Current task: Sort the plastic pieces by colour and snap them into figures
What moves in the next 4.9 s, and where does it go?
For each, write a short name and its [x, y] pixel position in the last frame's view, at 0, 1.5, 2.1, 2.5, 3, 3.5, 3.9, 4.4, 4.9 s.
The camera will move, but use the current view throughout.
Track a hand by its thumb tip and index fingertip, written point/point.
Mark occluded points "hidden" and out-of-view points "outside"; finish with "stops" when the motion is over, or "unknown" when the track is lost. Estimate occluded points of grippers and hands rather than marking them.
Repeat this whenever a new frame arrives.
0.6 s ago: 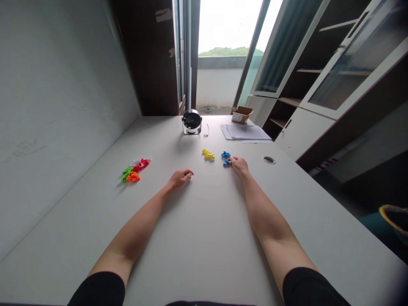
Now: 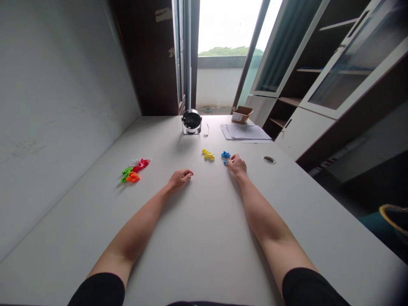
red plastic piece: [145, 162] [145, 162] [145, 162] [145, 162] [147, 164] [148, 165] [149, 166] stops
left hand: [190, 175]/[194, 176] [190, 175]/[193, 176] [190, 174]/[193, 175] [161, 160]/[162, 160] [155, 164]/[153, 158] [155, 166]/[153, 164] [151, 165]/[146, 163] [153, 167]/[152, 164] [163, 168]/[165, 165]
right hand: [229, 161]/[232, 160] [231, 160]/[232, 153] [230, 159]/[231, 153] [231, 157]/[229, 156] [210, 160]/[207, 160] [202, 169]/[200, 168] stops

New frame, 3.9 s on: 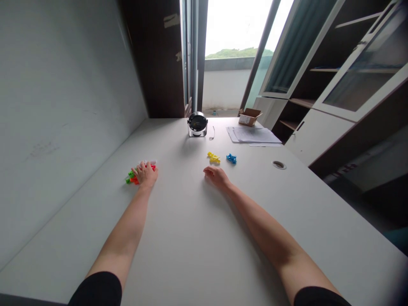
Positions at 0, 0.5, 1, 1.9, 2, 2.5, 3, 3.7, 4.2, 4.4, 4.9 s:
red plastic piece: hidden hidden hidden [157, 175] [158, 175] [166, 173] [174, 171] [195, 174] stops
left hand: [156, 167]/[152, 164] [158, 169]/[157, 166] [168, 170]/[170, 167] [175, 173]/[179, 170] [175, 173]/[179, 170] [174, 174]/[183, 173] [174, 171]/[173, 171] [194, 176]/[194, 176] stops
right hand: [207, 174]/[205, 173] [208, 174]/[205, 173] [208, 174]/[204, 174] [206, 174]/[203, 174] [203, 174]/[201, 176] [196, 179]/[193, 181] [197, 180]/[194, 182] [198, 178]/[194, 173] [196, 181]/[191, 174] [197, 178]/[194, 172] [195, 177]/[194, 172]

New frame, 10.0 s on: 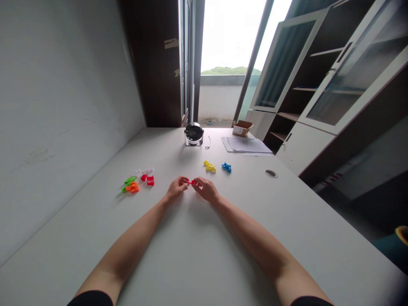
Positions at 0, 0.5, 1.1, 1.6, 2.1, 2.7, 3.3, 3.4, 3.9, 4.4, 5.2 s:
red plastic piece: [191, 183] [191, 181] [191, 182] [191, 183] [192, 183] [192, 183] [239, 161] [247, 167] [249, 171] stops
left hand: [190, 184]/[189, 181] [189, 181]/[189, 180] [188, 182]/[189, 182] [188, 183]/[189, 181] [188, 183]/[189, 181] [189, 183]/[189, 181] [188, 183]/[190, 182] [188, 183]/[190, 182] [189, 185]/[191, 184] [180, 181]/[183, 181] [173, 180]/[174, 180]
right hand: [193, 185]/[193, 184] [194, 185]/[193, 177] [193, 188]/[192, 180] [192, 188]/[193, 181] [192, 188]/[193, 181] [192, 189]/[193, 182] [236, 163]/[241, 161] [244, 168]/[251, 167] [247, 172]/[250, 173] [252, 172]/[251, 172] [237, 168]/[236, 166]

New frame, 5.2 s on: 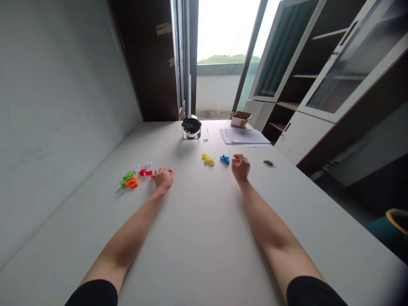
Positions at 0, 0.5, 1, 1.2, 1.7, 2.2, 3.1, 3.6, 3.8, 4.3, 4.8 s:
red plastic piece: [153, 177] [198, 184] [196, 182] [193, 182] [191, 180] stops
left hand: [171, 174]/[172, 174] [189, 185]/[192, 181] [191, 187]/[194, 182] [189, 183]/[190, 181] [189, 182]/[190, 182] [188, 180]/[188, 184] [188, 177]/[189, 183] [188, 178]/[189, 183] [189, 180]/[190, 180] stops
right hand: [235, 159]/[234, 157] [219, 165]/[216, 164] [196, 186]/[199, 183] [195, 183]/[195, 181] [194, 179]/[194, 177] [194, 180]/[193, 178] [194, 180]/[192, 174] [193, 180]/[191, 177] [193, 180]/[192, 178] [193, 181]/[192, 175] [192, 180]/[193, 179]

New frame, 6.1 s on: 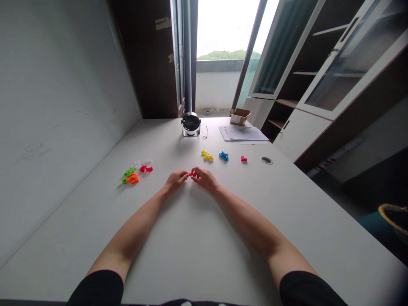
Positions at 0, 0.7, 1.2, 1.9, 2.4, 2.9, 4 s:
red plastic piece: [191, 174] [192, 174] [191, 174] [239, 151] [249, 160] stops
red plastic piece: [150, 169] [150, 169] [150, 169] [150, 169] [150, 169] [150, 169] [161, 164]
left hand: [189, 175]/[190, 177] [188, 175]/[188, 179] [188, 177]/[189, 177] [187, 178]/[191, 175] [187, 178]/[191, 177] [187, 178]/[191, 177] [159, 169]/[164, 164]
right hand: [193, 178]/[192, 173] [194, 178]/[192, 173] [193, 178]/[192, 174] [237, 154]/[240, 151] [248, 160]/[252, 158] [253, 161]/[253, 159] [248, 157]/[247, 156]

